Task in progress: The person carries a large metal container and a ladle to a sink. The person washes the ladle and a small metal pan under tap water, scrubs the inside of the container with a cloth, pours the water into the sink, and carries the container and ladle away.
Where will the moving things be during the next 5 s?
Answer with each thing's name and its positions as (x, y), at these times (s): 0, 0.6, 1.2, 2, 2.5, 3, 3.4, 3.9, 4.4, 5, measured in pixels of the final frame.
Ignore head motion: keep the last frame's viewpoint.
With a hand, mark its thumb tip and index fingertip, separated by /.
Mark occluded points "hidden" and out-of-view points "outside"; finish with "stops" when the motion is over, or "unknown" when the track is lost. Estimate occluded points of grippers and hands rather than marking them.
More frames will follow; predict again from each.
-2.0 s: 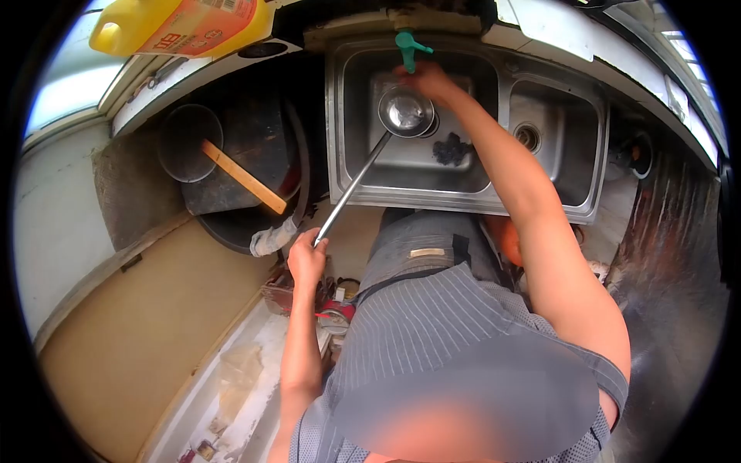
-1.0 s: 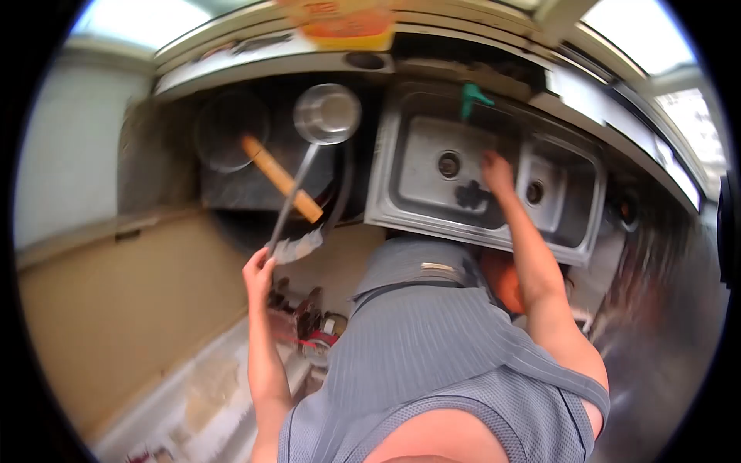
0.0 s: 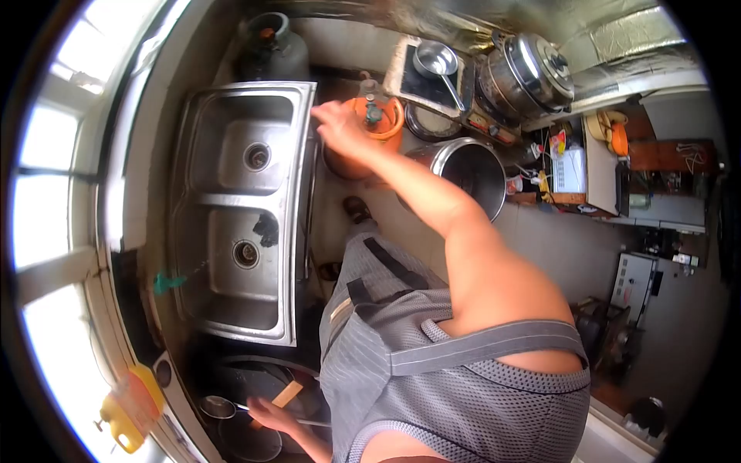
small metal pan: (437, 61) (408, 65) (355, 77) (200, 296) (204, 294) (199, 288) stops
left hand: (258, 400)/(247, 399) (157, 276)/(144, 272) (160, 295)/(149, 282) (166, 297)/(168, 289) (167, 299)/(168, 293) (167, 298)/(168, 292) (172, 298)/(169, 294) (176, 299)/(168, 295) (173, 299)/(166, 292) (170, 299)/(159, 285)
right hand: (322, 127)/(314, 113) (436, 99)/(447, 89) (395, 139)/(384, 120) (238, 308)/(241, 298) (243, 312)/(245, 288) (246, 308)/(244, 281) (245, 304)/(246, 299) (249, 302)/(251, 298) stops

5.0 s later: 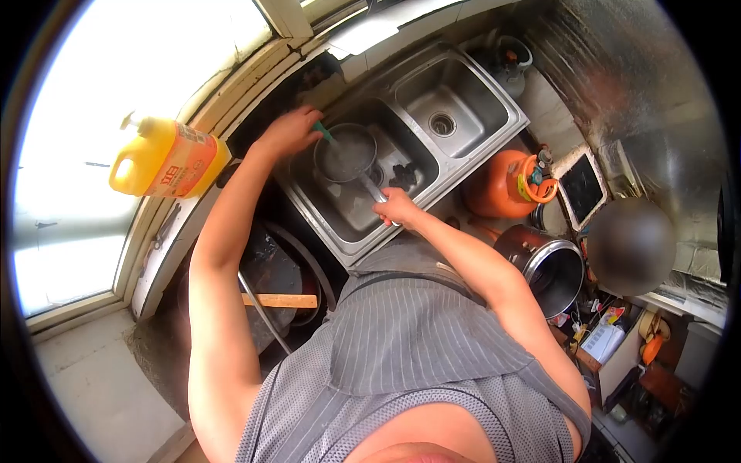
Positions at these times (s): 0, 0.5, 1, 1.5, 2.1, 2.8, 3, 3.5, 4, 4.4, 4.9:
small metal pan: (347, 154) (344, 161) (341, 161) (390, 191) (572, 313) (582, 289) (578, 283) (571, 303) (599, 297) (620, 263) (598, 191)
left hand: (318, 135)/(320, 118) (321, 134)/(318, 116) (331, 118)/(313, 116) (335, 134)/(320, 124) (489, 277)/(483, 270) (492, 288)/(484, 285) (488, 282)/(480, 280) (508, 278)/(500, 277) (502, 279)/(495, 277) (491, 292)/(481, 291) (502, 344)/(494, 346)
right hand: (375, 208)/(377, 206) (375, 214)/(376, 212) (374, 214)/(376, 212) (426, 259)/(427, 255) (548, 364)/(547, 362) (569, 309)/(570, 316) (567, 306)/(567, 314) (581, 329)/(581, 328) (582, 341)/(582, 342) (599, 305)/(597, 309) (586, 214)/(584, 219)

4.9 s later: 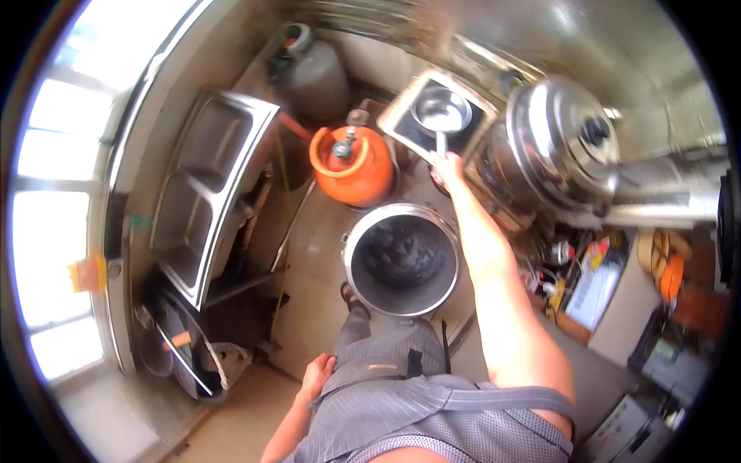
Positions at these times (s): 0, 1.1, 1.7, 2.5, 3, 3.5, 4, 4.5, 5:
small metal pan: (441, 112) (424, 130) stops
grey-white cloth: (229, 359) (229, 359) (229, 359) (252, 357) (412, 248) (413, 258) (432, 250) (423, 288) (429, 256)
left hand: (332, 358)/(332, 360) (143, 380)/(161, 373) (208, 370)/(215, 369) (250, 371)/(244, 374) (354, 289)/(346, 279) (353, 267)/(342, 258) stops
right hand: (430, 152)/(434, 160) (192, 306)/(188, 300) (198, 310)/(195, 305) (257, 357)/(258, 338) (407, 261)/(405, 250) (386, 272)/(385, 266) (420, 266)/(421, 255) (436, 286)/(438, 282) (362, 269)/(363, 270)

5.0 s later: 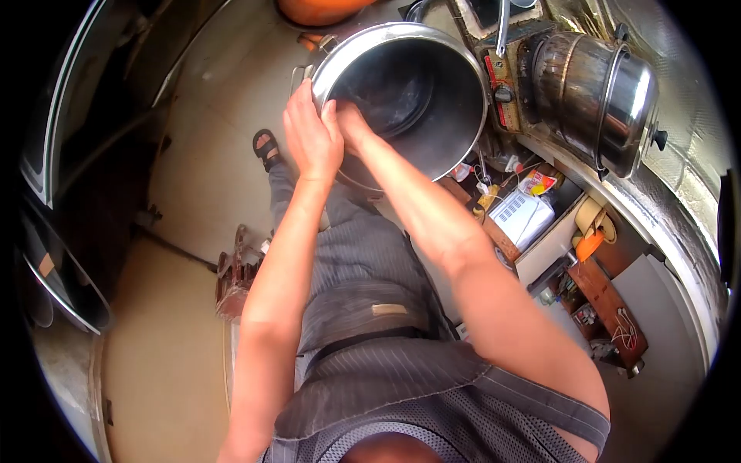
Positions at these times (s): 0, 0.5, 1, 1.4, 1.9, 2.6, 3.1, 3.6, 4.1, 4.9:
grey-white cloth: (397, 111) (409, 79) (408, 102) (406, 124) (416, 59) hidden hidden (416, 112) (426, 61) (419, 77)
right hand: (317, 106)/(312, 108) (419, 92)/(418, 81) (361, 143)/(363, 143) (404, 142)/(406, 145) (424, 81)/(427, 76) (355, 60)/(355, 52) (343, 133)/(336, 128) (409, 138)/(414, 132) (424, 84)/(429, 81) (425, 107)/(424, 100)

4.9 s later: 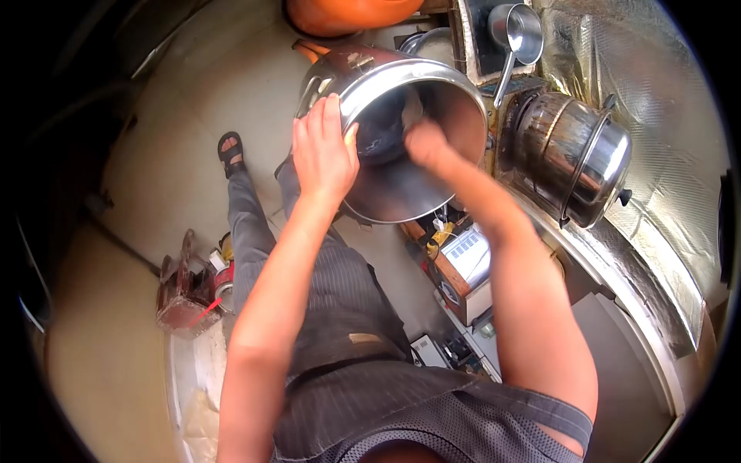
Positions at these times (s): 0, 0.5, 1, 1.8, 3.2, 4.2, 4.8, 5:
grey-white cloth: (412, 111) hidden hidden (392, 158) (395, 173) (337, 140) (356, 118) (387, 143)
right hand: (411, 142)/(410, 135) (391, 96)/(390, 91) (336, 164)/(333, 156) (415, 166)/(418, 163) (382, 215)/(368, 204) (317, 91)/(313, 88) (344, 166)/(336, 157) (377, 152)/(381, 141)

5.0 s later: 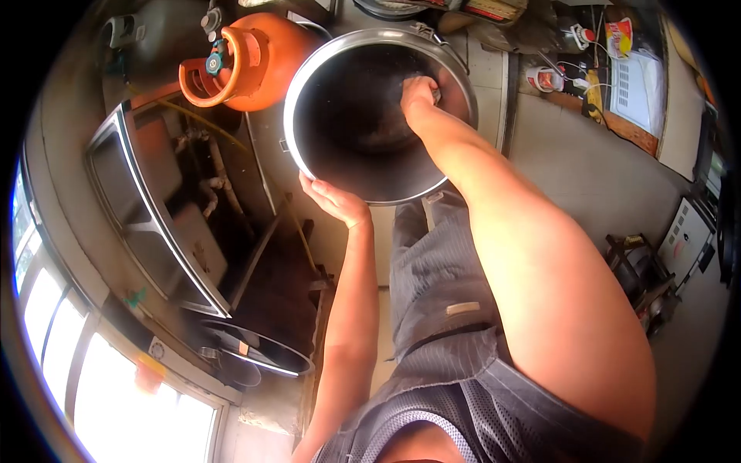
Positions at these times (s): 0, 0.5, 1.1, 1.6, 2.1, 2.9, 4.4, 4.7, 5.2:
grey-white cloth: (421, 93) (419, 96) (414, 102) (376, 174) (413, 154) (307, 162) (410, 114) (383, 142) (407, 79)
large metal container: (380, 115) (379, 115) (376, 121) (370, 128) (365, 136) (355, 130) (376, 122) (383, 121) hidden
left hand: (313, 184)/(304, 170) (314, 183)/(306, 170) (314, 182)/(303, 167) (315, 181)/(301, 168) (317, 177)/(299, 168) (311, 187)/(304, 163) (343, 180)/(311, 165) (310, 173)/(296, 153) unknown
right hand: (422, 108)/(418, 95) (319, 96)/(317, 95) (454, 139)/(449, 130) (387, 206)/(382, 196) (452, 182)/(441, 161) (289, 159)/(314, 145) (404, 129)/(416, 136) (328, 154)/(330, 152) (400, 109)/(407, 109)

